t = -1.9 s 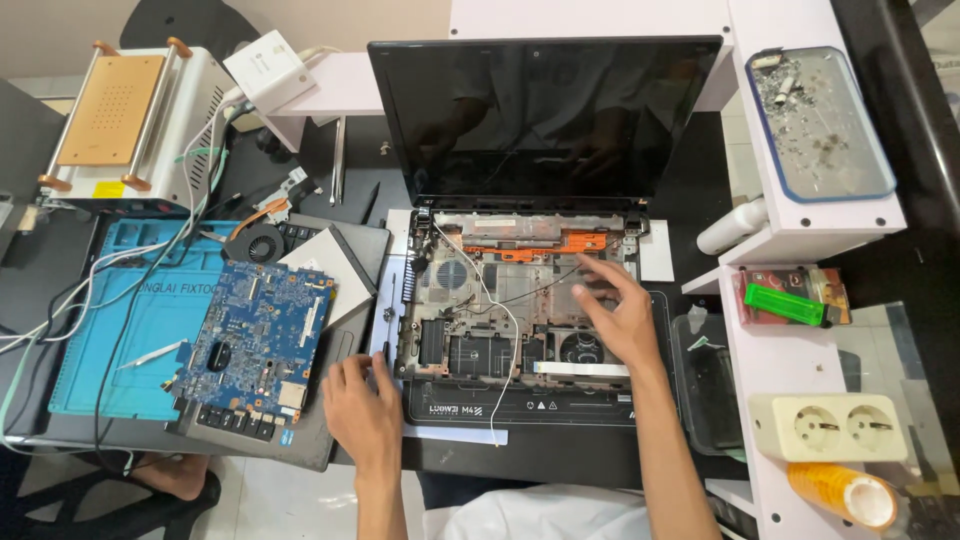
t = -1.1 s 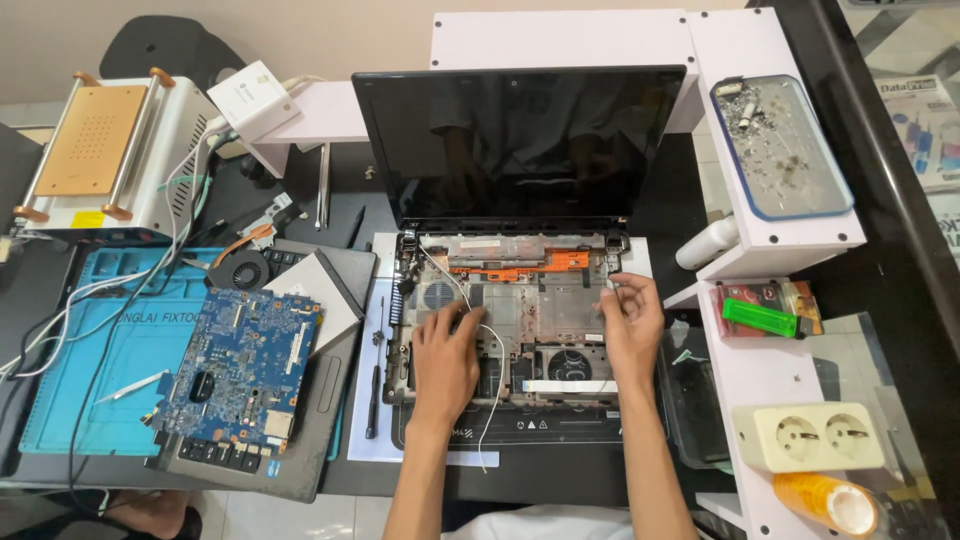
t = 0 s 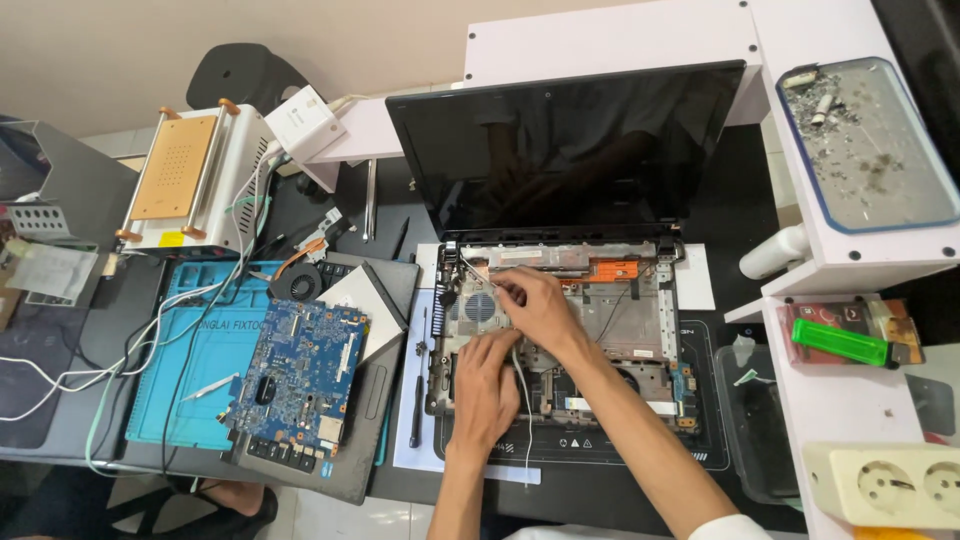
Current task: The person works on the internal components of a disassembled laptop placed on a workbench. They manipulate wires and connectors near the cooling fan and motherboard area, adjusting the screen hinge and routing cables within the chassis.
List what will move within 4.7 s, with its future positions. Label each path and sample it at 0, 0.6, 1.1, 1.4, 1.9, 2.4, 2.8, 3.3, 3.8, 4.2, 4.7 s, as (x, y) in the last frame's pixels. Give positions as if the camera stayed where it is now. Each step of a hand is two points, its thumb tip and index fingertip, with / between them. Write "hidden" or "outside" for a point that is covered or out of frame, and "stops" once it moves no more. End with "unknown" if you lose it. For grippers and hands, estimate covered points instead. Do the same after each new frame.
thin white antenna cable: (514, 351) (521, 345) (511, 340) (513, 339) (518, 339) (520, 342) (522, 341) (522, 330) stops
left hand: (505, 360)/(514, 335) (462, 295)/(462, 257) (463, 296)/(461, 258) (458, 289)/(446, 255) (478, 281)/(452, 253) (466, 270)/(454, 254) stops
right hand: (497, 294)/(492, 278) (498, 293)/(489, 278) (502, 285)/(493, 273) (502, 285)/(494, 272) (502, 284)/(495, 271) (504, 284)/(495, 273) (504, 286)/(496, 274) (515, 231)/(518, 201) (511, 120)/(529, 90) (512, 133)/(532, 116) (511, 145)/(531, 127)

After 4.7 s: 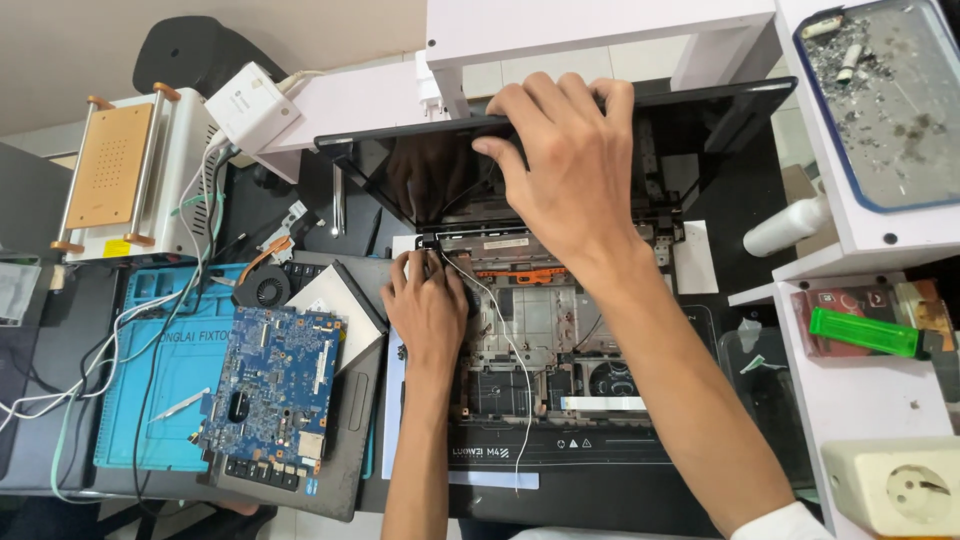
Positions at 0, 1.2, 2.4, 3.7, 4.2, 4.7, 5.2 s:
left hand: (449, 270)/(434, 256) (412, 244)/(409, 242) (419, 255)/(412, 250) (425, 254)/(413, 248) stops
right hand: (479, 138)/(500, 115) (484, 106)/(505, 81) (488, 97)/(504, 69) (495, 162)/(507, 152) (494, 158)/(505, 148) (490, 129)/(505, 113) (492, 111)/(506, 91)

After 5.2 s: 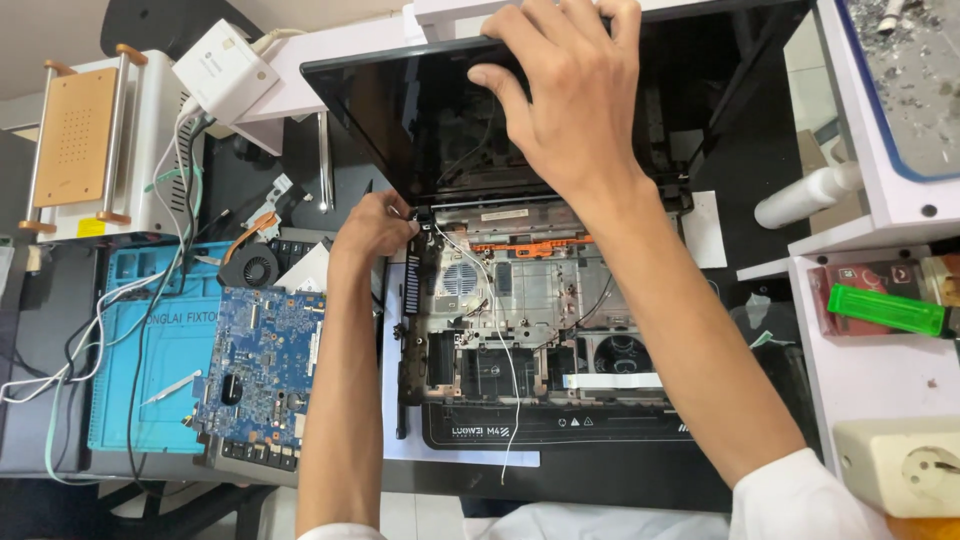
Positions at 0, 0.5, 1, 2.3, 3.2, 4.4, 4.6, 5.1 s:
thin white antenna cable: (497, 324) (497, 324) (497, 324) (497, 324) (497, 324) (507, 340) (508, 340) (530, 336)
left hand: (415, 228)/(404, 218) (421, 226)/(410, 222) (424, 234)/(413, 224) (428, 268)/(428, 234) (427, 266)/(431, 233) (444, 265)/(430, 242) (436, 262)/(430, 242) (417, 255)/(404, 240)
right hand: (483, 71)/(499, 48) (504, 68)/(504, 8) (508, 111)/(498, 59) (512, 73)/(505, 56) (521, 55)/(526, 23) (482, 280)/(471, 256) (475, 290)/(469, 254) (490, 267)/(477, 251)

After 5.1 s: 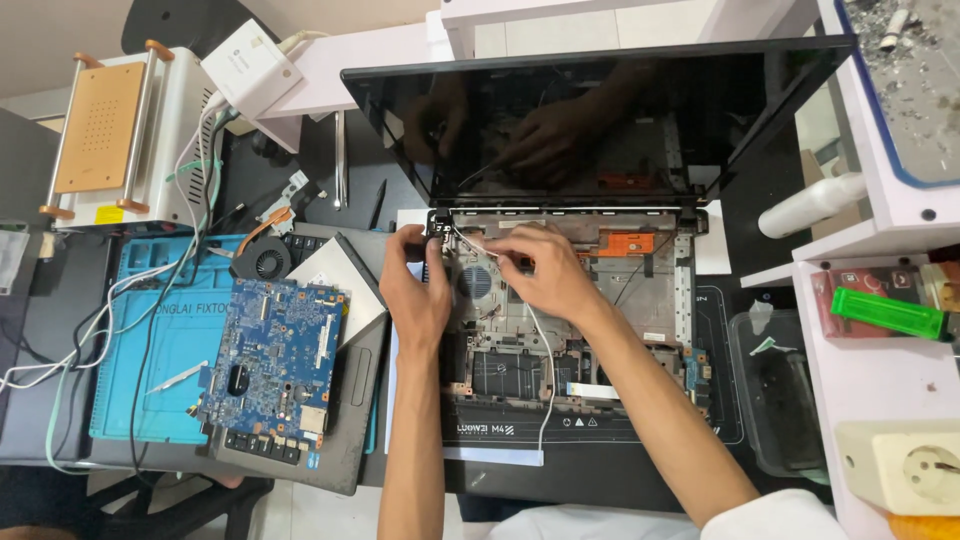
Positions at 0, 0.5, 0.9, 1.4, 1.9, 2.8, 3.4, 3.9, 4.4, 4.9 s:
left hand: (432, 243)/(420, 229) (429, 241)/(414, 237) (438, 239)/(405, 205) (427, 240)/(406, 199) (426, 239)/(412, 201) (439, 243)/(430, 203) (433, 251)/(420, 231) (450, 262)/(462, 240) stops
right hand: (502, 259)/(490, 243) (497, 273)/(484, 268) (498, 277)/(482, 270) (496, 276)/(482, 268) (508, 252)/(497, 241) (510, 251)/(500, 242) (502, 278)/(490, 270) (502, 279)/(492, 272) (507, 271)/(496, 261) (513, 251)/(503, 239)

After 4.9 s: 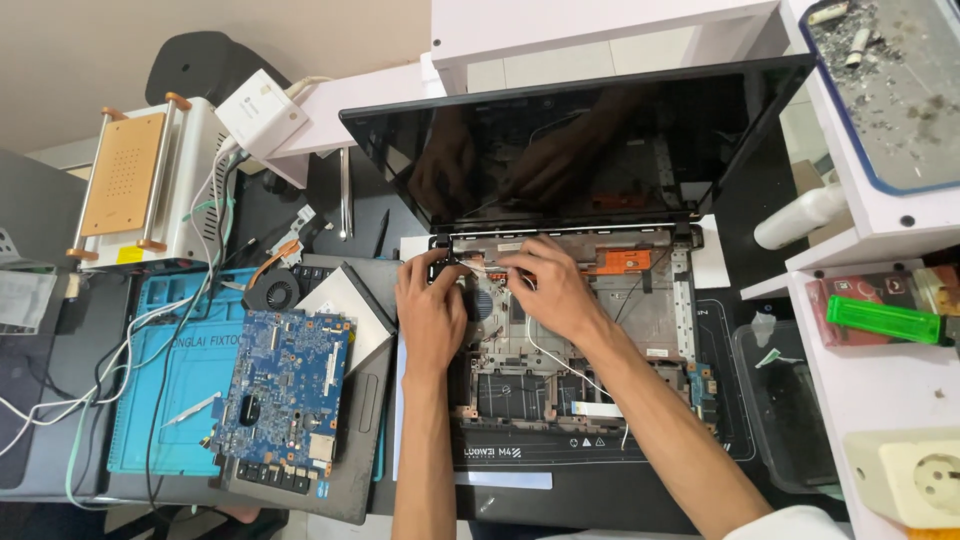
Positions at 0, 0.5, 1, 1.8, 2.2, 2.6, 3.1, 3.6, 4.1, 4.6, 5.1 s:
thin white antenna cable: (533, 342) (532, 343) (537, 338) (532, 351) (533, 349) (537, 347) (549, 333) (554, 328) (536, 349) (547, 338) (547, 339)
right hand: (513, 270)/(503, 259) (505, 279)/(497, 272) (510, 270)/(501, 258) (500, 298)/(490, 289) (503, 297)/(491, 278) (503, 294)/(490, 282) (498, 289)/(484, 282) (495, 284)/(483, 275) (494, 316)/(480, 311) (518, 306)/(496, 285) (519, 303)/(503, 283)

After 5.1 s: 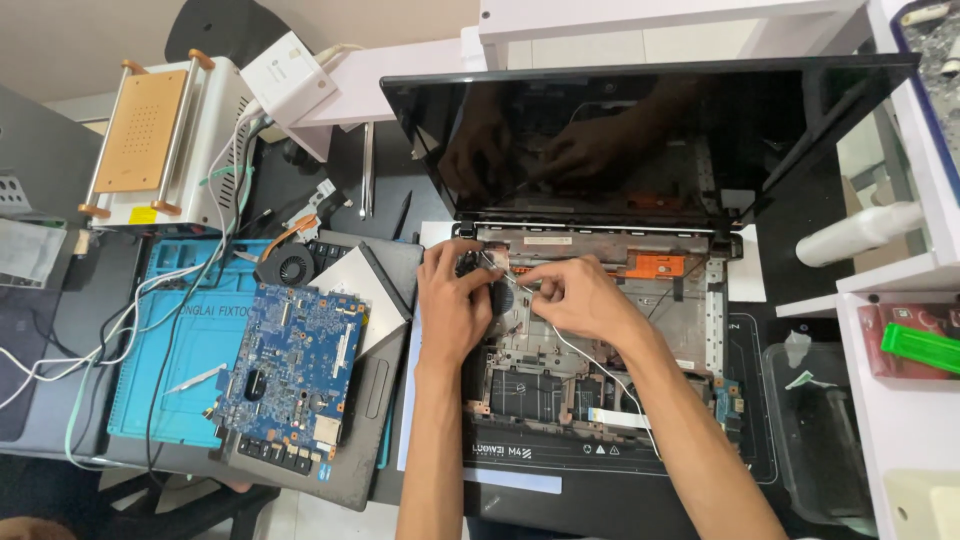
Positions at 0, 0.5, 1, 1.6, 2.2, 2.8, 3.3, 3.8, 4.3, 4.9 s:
thin white antenna cable: (566, 339) (568, 336) (561, 340) (577, 332) (571, 335) (533, 312) (507, 372) (511, 366) (495, 374) (494, 373)
left hand: (482, 287)/(498, 272) (483, 289)/(498, 274) (488, 293)/(504, 278) (488, 290)/(505, 279) (494, 294)/(510, 283) (487, 314)/(519, 285) (498, 323)/(513, 292) (505, 345)/(518, 311) (491, 350)/(510, 328) (487, 348)/(509, 327)
right hand: (540, 299)/(524, 277) (548, 298)/(537, 285) (547, 296)/(539, 288) (544, 299)/(531, 289) (547, 311)/(537, 307) (546, 318)/(534, 305) (535, 309)/(529, 304) (535, 303)/(524, 287) (524, 308)/(529, 290) (523, 314)/(530, 290)

